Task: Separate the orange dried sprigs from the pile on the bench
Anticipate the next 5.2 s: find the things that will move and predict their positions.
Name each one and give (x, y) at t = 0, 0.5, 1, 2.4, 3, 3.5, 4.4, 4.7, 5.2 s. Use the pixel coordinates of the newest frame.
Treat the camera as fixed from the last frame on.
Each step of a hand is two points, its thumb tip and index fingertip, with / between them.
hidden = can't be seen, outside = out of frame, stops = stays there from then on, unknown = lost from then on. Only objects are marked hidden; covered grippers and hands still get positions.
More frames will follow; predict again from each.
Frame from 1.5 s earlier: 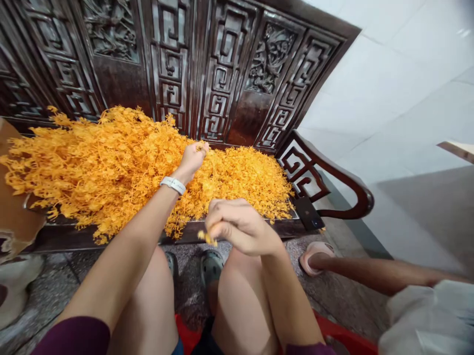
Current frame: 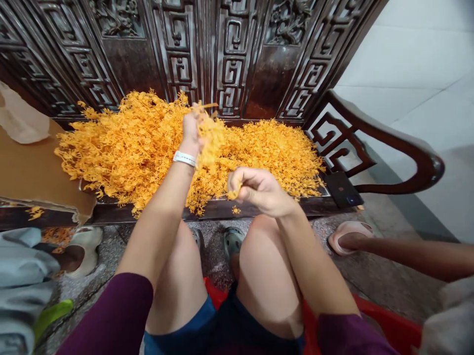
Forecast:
orange branched sprig: hidden (221, 132) (249, 136) (248, 113) (259, 155) (249, 131) (237, 129) (227, 125) (256, 141)
right hand: (236, 185)/(237, 190) (279, 144)/(277, 149) (268, 146)/(276, 154) (287, 142)/(271, 162) (271, 147)/(269, 153) (252, 157)/(259, 160) (230, 181)/(234, 187) (261, 192)/(240, 182) (256, 157)/(267, 152)

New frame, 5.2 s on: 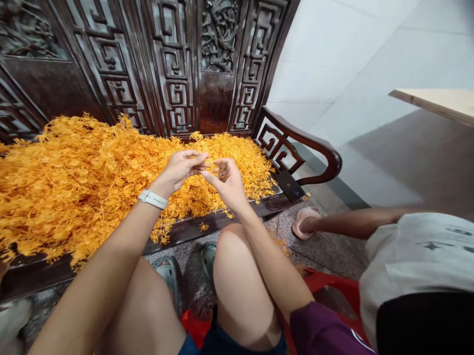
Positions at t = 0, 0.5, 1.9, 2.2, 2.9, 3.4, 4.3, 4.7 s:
orange branched sprig: (201, 155) (198, 148) (204, 161) (182, 146) (204, 163) (181, 147) (183, 156) (200, 162)
left hand: (209, 154)/(204, 157) (212, 159)/(204, 159) (209, 152)/(205, 164) (181, 141)/(183, 148) (208, 156)/(206, 163) (180, 145)/(179, 149) (186, 151)/(185, 156) (203, 162)/(203, 165)
right hand: (202, 171)/(213, 164) (206, 166)/(210, 175) (198, 171)/(210, 182) (171, 258)/(166, 266) (204, 165)/(212, 175) (174, 224)/(168, 232) (185, 322)/(186, 318) (223, 164)/(224, 162)

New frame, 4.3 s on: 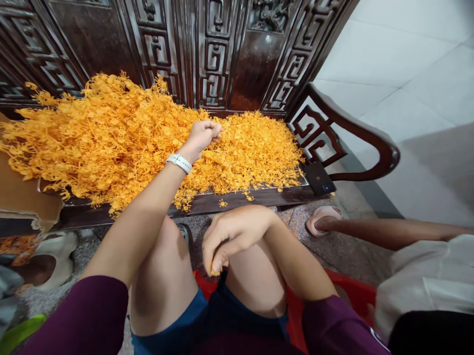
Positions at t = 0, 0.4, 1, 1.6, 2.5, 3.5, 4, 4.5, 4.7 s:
orange branched sprig: (218, 131) (238, 139) (225, 136) (248, 153) (225, 126) (279, 140) (258, 128) stops
left hand: (222, 126)/(221, 132) (241, 139)/(240, 143) (228, 131)/(225, 136) (249, 166)/(243, 170) (232, 114)/(227, 123) (277, 155)/(269, 155) (262, 148)/(252, 151) (256, 144)/(249, 149) (262, 145)/(253, 147)
right hand: (225, 280)/(220, 277) (265, 144)/(265, 142) (213, 265)/(214, 261) (251, 155)/(255, 158) (249, 163)/(244, 159) (270, 148)/(272, 159) (271, 150)/(276, 148) (254, 153)/(264, 153) (257, 154)/(260, 152)

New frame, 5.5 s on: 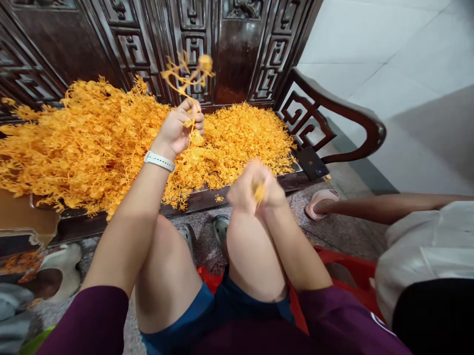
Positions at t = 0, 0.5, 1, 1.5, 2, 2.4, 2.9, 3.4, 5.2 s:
orange branched sprig: (188, 89) (230, 111) (228, 135) (228, 133) (199, 106) (196, 105) (225, 114) (208, 98) hidden
left hand: (202, 112)/(197, 109) (217, 138)/(215, 132) (234, 125)/(225, 134) (242, 131)/(235, 138) (200, 99)/(200, 114) (197, 97)/(196, 109) (242, 125)/(235, 125) (223, 123)/(220, 119) unknown
right hand: (249, 190)/(236, 201) (240, 142)/(237, 139) (240, 143)/(241, 149) (231, 157)/(241, 165) (229, 271)/(212, 263) (227, 148)/(227, 157) (230, 144)/(234, 151) (209, 189)/(212, 193) (246, 167)/(241, 176)

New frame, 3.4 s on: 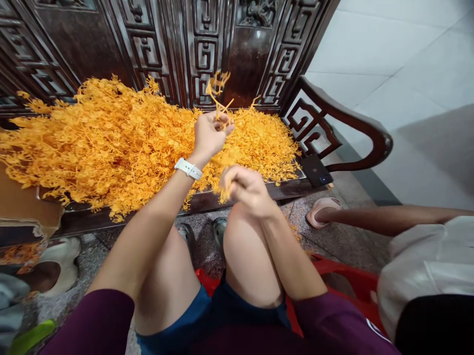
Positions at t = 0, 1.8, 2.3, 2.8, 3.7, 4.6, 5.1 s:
orange branched sprig: (219, 101) hidden (202, 110) (207, 114) (265, 119) (230, 88) (237, 94)
right hand: (218, 191)/(220, 195) (252, 171)/(247, 179) unknown

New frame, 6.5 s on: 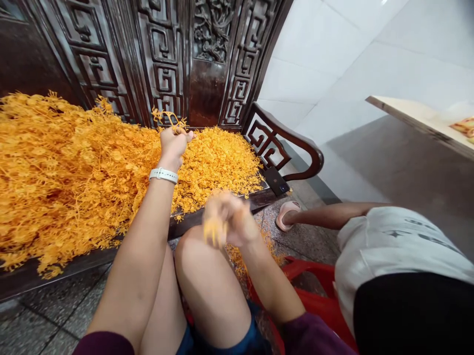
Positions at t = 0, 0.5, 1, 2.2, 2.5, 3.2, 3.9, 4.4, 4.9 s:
orange branched sprig: (171, 122) (196, 129) (178, 128) (193, 130) (211, 143) (177, 125) (189, 127) (176, 125) (196, 131)
left hand: (194, 136)/(184, 135) (213, 145)/(203, 140) (200, 130)/(188, 134) (206, 139)/(204, 128) (220, 152)/(215, 142) (192, 130)/(187, 123) (202, 135)/(195, 129) (190, 132)/(186, 124) (208, 139)/(201, 136)
right hand: (212, 182)/(204, 182) (225, 169)/(224, 177) (219, 250)/(202, 253) (224, 176)/(228, 164) (216, 182)/(216, 191) (226, 182)/(215, 166) (194, 180)/(201, 182) (229, 219)/(201, 224) (205, 173)/(209, 180)

